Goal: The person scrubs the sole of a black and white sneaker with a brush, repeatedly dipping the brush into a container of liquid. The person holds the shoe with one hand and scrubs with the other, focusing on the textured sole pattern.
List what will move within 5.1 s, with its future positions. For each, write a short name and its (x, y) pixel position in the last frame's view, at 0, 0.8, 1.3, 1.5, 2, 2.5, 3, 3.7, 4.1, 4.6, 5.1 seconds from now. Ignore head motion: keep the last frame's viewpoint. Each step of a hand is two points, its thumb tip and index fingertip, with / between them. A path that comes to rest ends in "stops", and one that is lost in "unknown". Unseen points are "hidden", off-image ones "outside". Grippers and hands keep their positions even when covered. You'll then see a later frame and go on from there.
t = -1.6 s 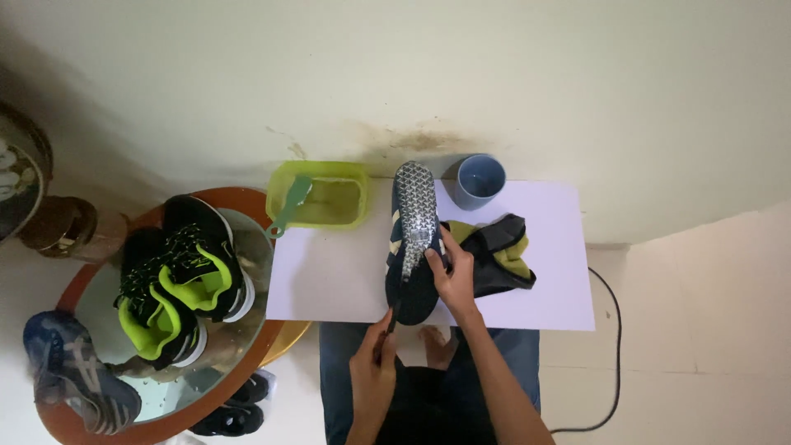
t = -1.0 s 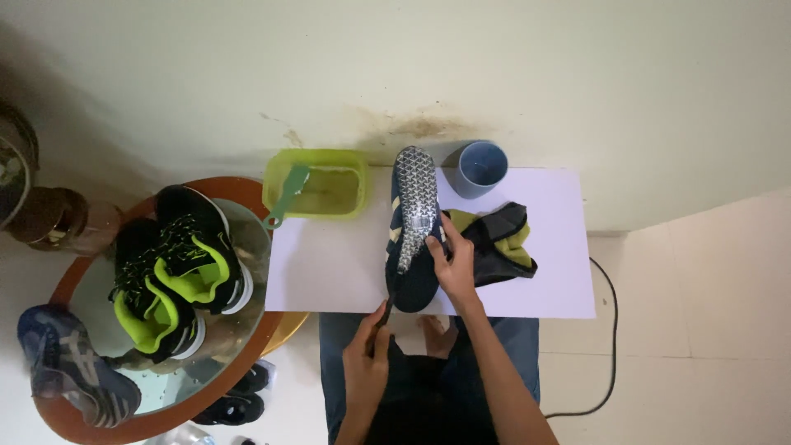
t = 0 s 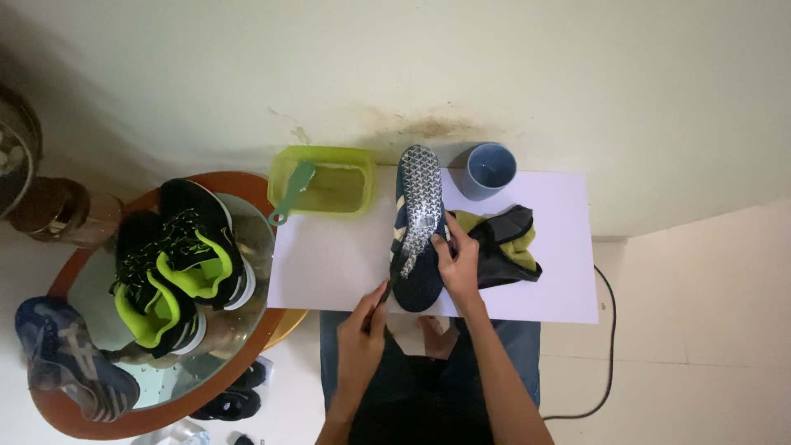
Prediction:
thin black brush: (386, 292) (379, 284) (379, 298) (398, 261) (405, 284) (418, 282) (419, 273) (420, 262) (413, 253) (396, 171) (344, 212)
left hand: (383, 305)/(388, 282) (376, 291)/(383, 270) (374, 321)/(375, 295) (394, 280)/(397, 257) (404, 305)/(404, 281) (417, 307)/(417, 282) (422, 293)/(426, 271) (409, 274)/(425, 257) (407, 265)/(423, 258) (380, 198)/(397, 171) (339, 239)/(344, 228)
right hand: (435, 235)/(436, 208) (436, 234)/(434, 207) (436, 233)/(435, 209) (438, 234)/(435, 209) (436, 237)/(436, 213) (435, 250)/(434, 207) (444, 246)/(437, 215) stops

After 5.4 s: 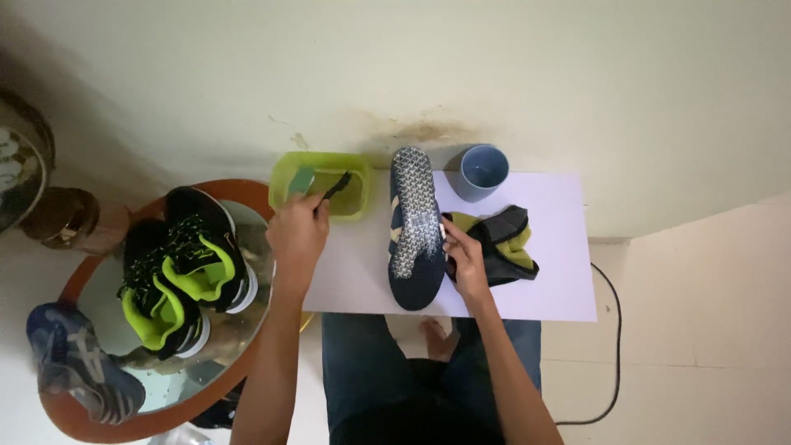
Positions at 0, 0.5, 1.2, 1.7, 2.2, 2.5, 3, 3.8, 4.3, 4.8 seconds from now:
thin black brush: (330, 192) (332, 189) (408, 304) (417, 308) (424, 306) (429, 254) (430, 249) (435, 286) (434, 269) (434, 257)
left hand: (323, 201)/(324, 197) (314, 197)/(321, 197) (405, 331)/(415, 332) (419, 326)/(432, 338) (424, 324)/(443, 336) (427, 267)/(441, 280) (426, 267)/(441, 282) (435, 304)/(447, 319) (434, 286)/(446, 303) (429, 275)/(442, 291)
right hand: (442, 246)/(433, 212) (446, 245)/(436, 214) (440, 245)/(432, 226) (442, 241)/(435, 222) (441, 241)/(434, 220) (441, 247)/(434, 218) (444, 244)/(433, 222) (442, 247)/(435, 227) (442, 242)/(437, 228) (442, 246)/(436, 222)

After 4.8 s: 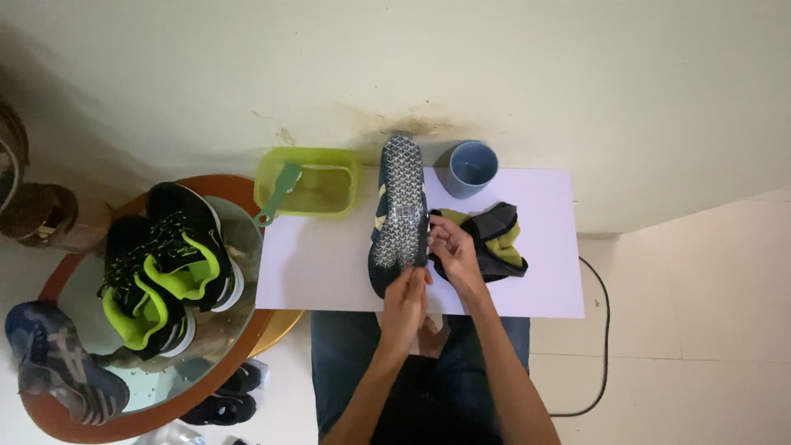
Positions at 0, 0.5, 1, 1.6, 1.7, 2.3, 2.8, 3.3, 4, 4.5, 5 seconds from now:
thin black brush: (421, 251) (415, 247) (410, 222) (402, 263) (395, 242) (387, 220) (392, 187) (407, 211) (421, 187) (412, 288) (423, 283)
left hand: (416, 269)/(430, 285) (411, 266)/(422, 284) (404, 240)/(418, 258) (395, 285)/(413, 300) (389, 259)/(405, 276) (385, 239)/(401, 254) (390, 206)/(402, 221) (401, 234)/(417, 243) (422, 207)/(426, 231) (414, 303)/(425, 322) (418, 301)/(431, 315)

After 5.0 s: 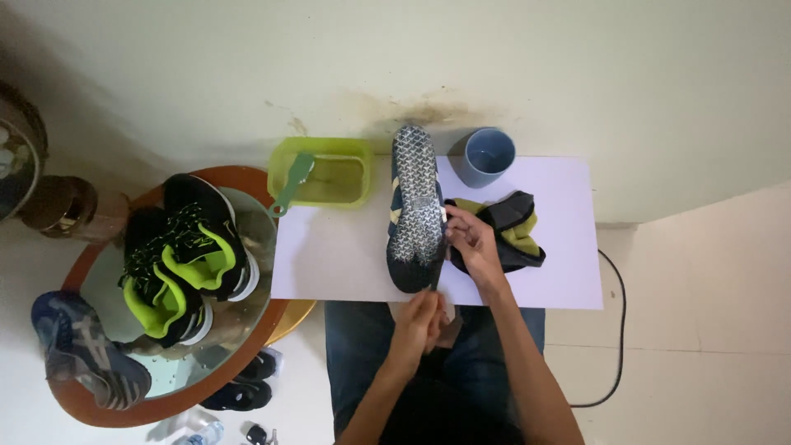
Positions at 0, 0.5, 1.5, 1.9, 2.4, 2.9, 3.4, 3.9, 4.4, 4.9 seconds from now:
thin black brush: (436, 274) (340, 213) (333, 193) (411, 246) (414, 255) (422, 262) (422, 287) (424, 300) (429, 297) (424, 301)
left hand: (432, 293)/(445, 306) (329, 233)/(336, 232) (313, 212)/(323, 225) (396, 269)/(405, 263) (407, 280)/(407, 261) (418, 287)/(418, 268) (418, 311)/(416, 294) (420, 324)/(419, 307) (422, 327)/(423, 314) (415, 329)/(416, 315)
right hand: (446, 232)/(441, 207) (444, 226)/(434, 210) (424, 218)/(418, 212) (437, 214)/(436, 235) (444, 213)/(453, 236) (447, 215)/(452, 236) (448, 212)/(453, 235) stops

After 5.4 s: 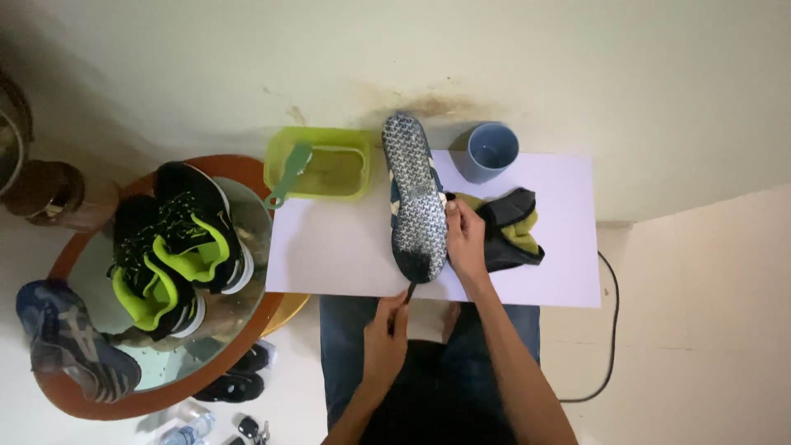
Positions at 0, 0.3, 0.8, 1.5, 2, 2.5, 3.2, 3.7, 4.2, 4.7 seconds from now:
thin black brush: (409, 292) (421, 248) (419, 248) (410, 256) (406, 243) (416, 212) (419, 292) (403, 211) (396, 168) (384, 132)
left hand: (405, 307)/(409, 297) (415, 270)/(418, 261) (416, 272)/(416, 260) (408, 284)/(409, 276) (401, 265)/(405, 268) (410, 232)/(413, 233) (412, 318)/(413, 311) (398, 232)/(400, 246) (394, 191)/(391, 205) (378, 155)/(386, 171)

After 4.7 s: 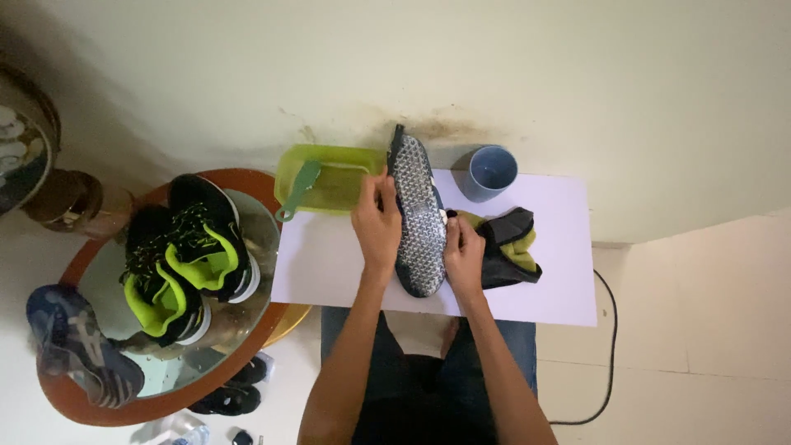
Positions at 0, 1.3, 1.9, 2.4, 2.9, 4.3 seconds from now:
thin black brush: (392, 156) (408, 263) (405, 227) (367, 161) (378, 150) (385, 169)
left hand: (386, 177)/(392, 192) (405, 283)/(409, 291) (399, 239)/(397, 250) (353, 157)/(351, 167) (383, 148)/(368, 163) (379, 167)/(363, 178)
right hand: (457, 218)/(448, 241) (452, 219)/(447, 245) (455, 218)/(446, 245) (428, 209)/(435, 175) (394, 183)/(426, 136) (392, 189)/(424, 148)

